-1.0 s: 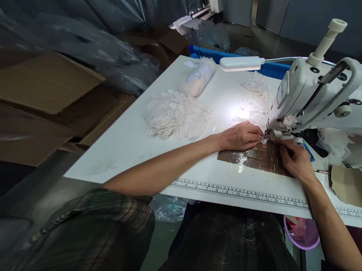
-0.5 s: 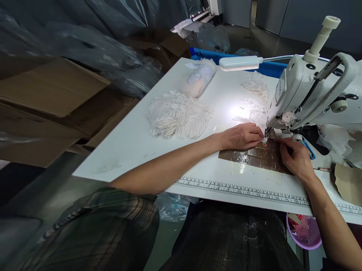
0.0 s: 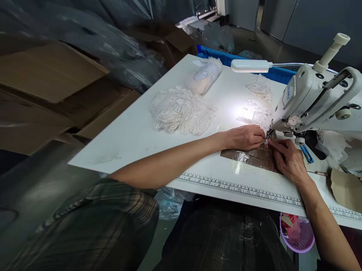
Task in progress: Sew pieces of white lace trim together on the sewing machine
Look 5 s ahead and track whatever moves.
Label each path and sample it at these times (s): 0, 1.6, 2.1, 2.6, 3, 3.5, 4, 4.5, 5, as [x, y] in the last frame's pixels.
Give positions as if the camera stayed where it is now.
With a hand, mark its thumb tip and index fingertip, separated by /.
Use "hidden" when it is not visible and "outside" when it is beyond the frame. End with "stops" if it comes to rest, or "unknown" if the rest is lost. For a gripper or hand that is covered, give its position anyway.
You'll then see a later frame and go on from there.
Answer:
white lace piece: [257, 119] [257, 115] [258, 111] [262, 120] stops
white lace piece: hidden hidden hidden hidden hidden [197, 116] [226, 143] [231, 154] [251, 173]
left hand: [262, 140]/[262, 144] [258, 146]/[263, 140] [259, 138]/[265, 135] [273, 100]/[268, 106] [256, 126]/[261, 112] [198, 119]/[196, 115] [225, 138]/[225, 138] [231, 135]/[228, 138] [261, 152]/[269, 147]
right hand: [275, 149]/[266, 141] [285, 135]/[279, 144] [289, 149]/[287, 145] [284, 151]/[282, 146] [277, 155]/[276, 146] [275, 157]/[275, 147] [277, 156]/[275, 147] [280, 154]/[275, 148] [263, 171]/[255, 158]

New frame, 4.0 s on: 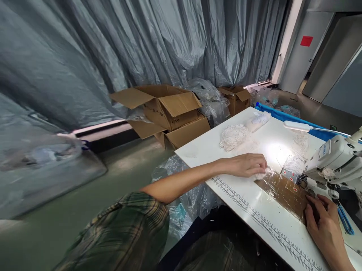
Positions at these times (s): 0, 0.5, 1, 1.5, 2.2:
white lace piece: [262, 172] [261, 184] [280, 206] [285, 194] [278, 177]
left hand: [263, 167]/[262, 168] [267, 167]/[263, 169] [293, 188]/[301, 187] [293, 184]/[293, 181] [292, 193]/[295, 195]
right hand: [306, 205]/[305, 195] [310, 203]/[305, 195] [291, 209]/[284, 196] [303, 187]/[301, 201] [295, 197]/[290, 196]

